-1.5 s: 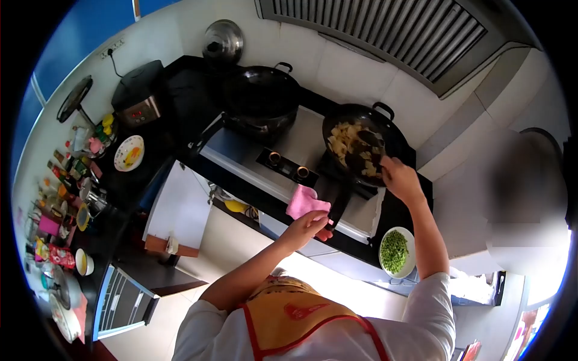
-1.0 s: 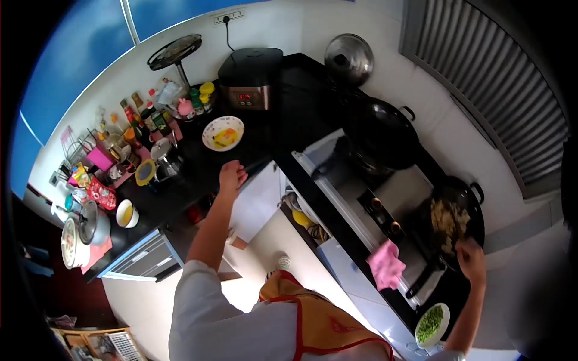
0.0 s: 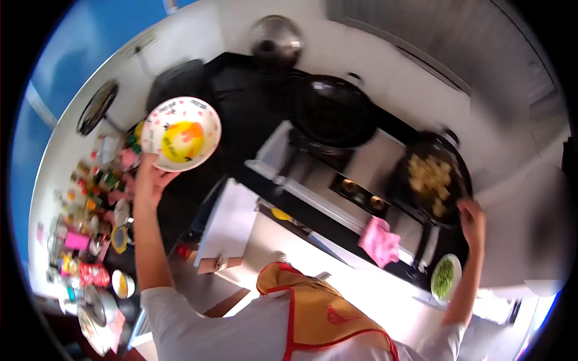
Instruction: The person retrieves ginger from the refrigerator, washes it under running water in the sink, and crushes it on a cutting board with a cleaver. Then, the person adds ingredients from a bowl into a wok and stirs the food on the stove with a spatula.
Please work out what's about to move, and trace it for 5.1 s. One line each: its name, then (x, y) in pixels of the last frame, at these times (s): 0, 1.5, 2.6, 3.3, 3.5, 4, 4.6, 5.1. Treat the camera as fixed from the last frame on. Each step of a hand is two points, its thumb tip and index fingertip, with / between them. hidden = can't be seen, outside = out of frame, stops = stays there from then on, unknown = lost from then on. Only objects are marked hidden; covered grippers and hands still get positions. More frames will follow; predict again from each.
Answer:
white patterned bowl: (182, 134) (455, 143) (476, 157) (481, 163) (482, 165) stops
metal spatula with wooden handle: (462, 190) (458, 205) (468, 235) (465, 238) stops
left hand: (157, 154)/(161, 145) (453, 135)/(444, 116) (473, 151)/(486, 137) (479, 156)/(493, 145) (480, 157)/(494, 146) stops
right hand: (465, 211)/(461, 203) (458, 216)/(460, 211) (454, 274)/(456, 270) (446, 278)/(450, 273) (444, 279)/(449, 273) stops

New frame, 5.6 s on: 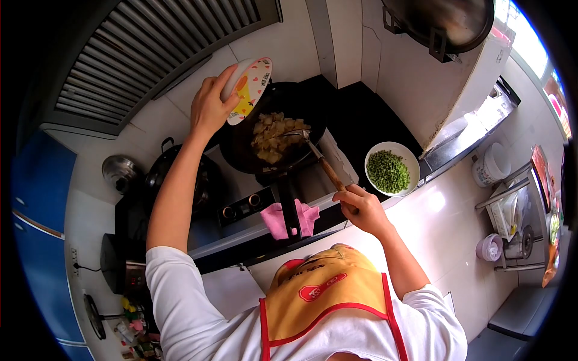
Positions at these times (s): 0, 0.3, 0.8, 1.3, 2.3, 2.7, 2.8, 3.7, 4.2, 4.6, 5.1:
white patterned bowl: (248, 90) (249, 91) (248, 94) (250, 95) (247, 92) (247, 92) (247, 92) (251, 95) (256, 92) (260, 92) (262, 89)
metal spatula with wooden handle: (318, 154) (318, 154) (323, 153) (292, 105) (284, 115) (287, 108) (287, 109) (290, 114) (295, 116) (294, 108) (303, 111)
left hand: (231, 93)/(233, 68) (232, 93)/(233, 68) (234, 96)/(233, 70) (229, 88)/(226, 73) (224, 82)/(219, 69) (224, 82)/(221, 68) (224, 82)/(221, 68) (237, 88)/(232, 71) (244, 89)/(239, 70) (249, 88)/(244, 69) (247, 88)/(246, 68)
right hand: (346, 207)/(338, 200) (345, 207)/(338, 200) (350, 191)/(350, 173) (319, 157)/(322, 135) (329, 160)/(325, 139) (334, 154)/(329, 135) (335, 152)/(330, 133) (331, 154)/(325, 137) (337, 154)/(330, 137) (335, 149)/(329, 132) (344, 146)/(338, 130)

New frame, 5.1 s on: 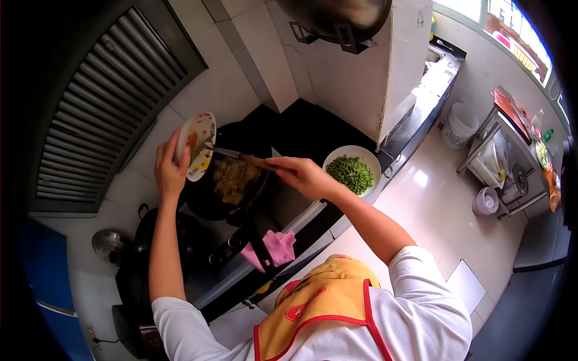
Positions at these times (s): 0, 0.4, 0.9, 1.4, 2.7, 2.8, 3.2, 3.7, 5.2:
white patterned bowl: (198, 145) (198, 143) (195, 145) (195, 144) (193, 148) (193, 148) (191, 147) (186, 145) outside
metal spatula with wooden handle: (235, 154) (234, 152) (253, 164) (251, 153) (224, 159) (230, 162) (253, 170) (258, 169) (213, 183)
left hand: (185, 148)/(178, 131) (183, 148)/(177, 131) (179, 150)/(172, 132) (182, 148)/(175, 131) (180, 149)/(171, 134) (180, 149)/(172, 133) (179, 151)/(171, 134) (172, 149)/(161, 136) outside
right hand: (281, 174)/(272, 161) (285, 170)/(275, 159) (301, 178)/(291, 168) (283, 173)/(278, 161) (272, 185)/(261, 169) (276, 183)/(266, 170) (296, 183)/(284, 174) (298, 186)/(289, 175) (234, 190)/(229, 181)

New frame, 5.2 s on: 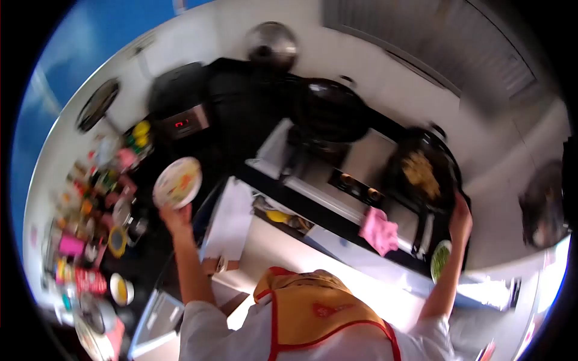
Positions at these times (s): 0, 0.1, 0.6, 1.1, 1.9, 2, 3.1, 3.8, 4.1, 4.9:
metal spatula with wooden handle: (452, 180) (449, 171) (448, 198) (449, 172) (459, 227) (451, 224) hidden (460, 184) (464, 179) (468, 191)
left hand: (168, 199)/(168, 189) (165, 200)/(166, 193) (159, 198)/(157, 197) (164, 212)/(166, 212) (305, 224)/(305, 220) (339, 230)/(341, 226) (417, 243)/(415, 251) (415, 246)/(410, 254) stops
right hand: (458, 203)/(457, 194) (454, 189)/(455, 181) (456, 224)/(457, 217) (451, 186)/(453, 180) (464, 250)/(463, 241) (452, 243)/(452, 231) (447, 192)/(448, 189) (468, 172)/(465, 175) (471, 173)/(471, 174) (480, 180)/(477, 183)

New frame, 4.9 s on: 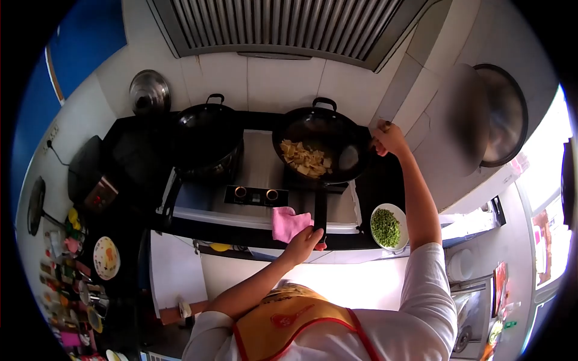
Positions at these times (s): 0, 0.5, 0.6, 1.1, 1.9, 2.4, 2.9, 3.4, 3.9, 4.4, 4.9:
metal spatula with wooden handle: (365, 147) (334, 138) (334, 140) (331, 145) (330, 140) (348, 133) (333, 154) (334, 143) (331, 164) (331, 148) (347, 142)
right hand: (373, 130)/(373, 134) (337, 128)/(339, 134) (338, 130)/(341, 134) (341, 138)/(341, 142) (335, 132)/(337, 137) (356, 131)/(357, 133) (350, 165)/(350, 160) (339, 149)/(336, 140) (349, 180)/(344, 177) (343, 165)/(341, 161) (356, 131)/(355, 135)

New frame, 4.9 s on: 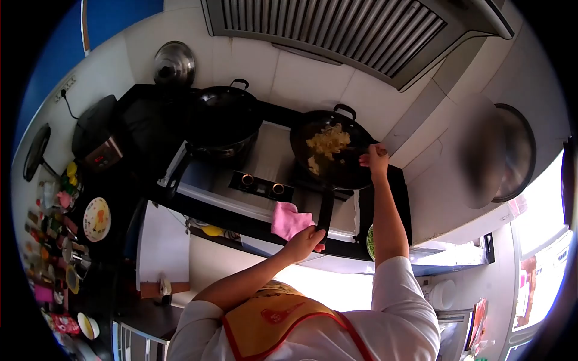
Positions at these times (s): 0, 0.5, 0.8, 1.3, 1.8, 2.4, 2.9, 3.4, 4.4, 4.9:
metal spatula with wooden handle: (362, 152) (357, 142) (335, 153) (336, 161) (333, 162) (346, 163) (363, 154) (343, 142) (348, 146) (342, 169)
right hand: (373, 144)/(371, 147) (361, 141)/(362, 140) (347, 163)/(346, 158) (347, 179)/(347, 174) (336, 170)/(333, 165) (353, 181)/(352, 177) (377, 141)/(375, 146) (347, 148)/(349, 145) (353, 148)/(355, 144) (357, 182)/(355, 177)

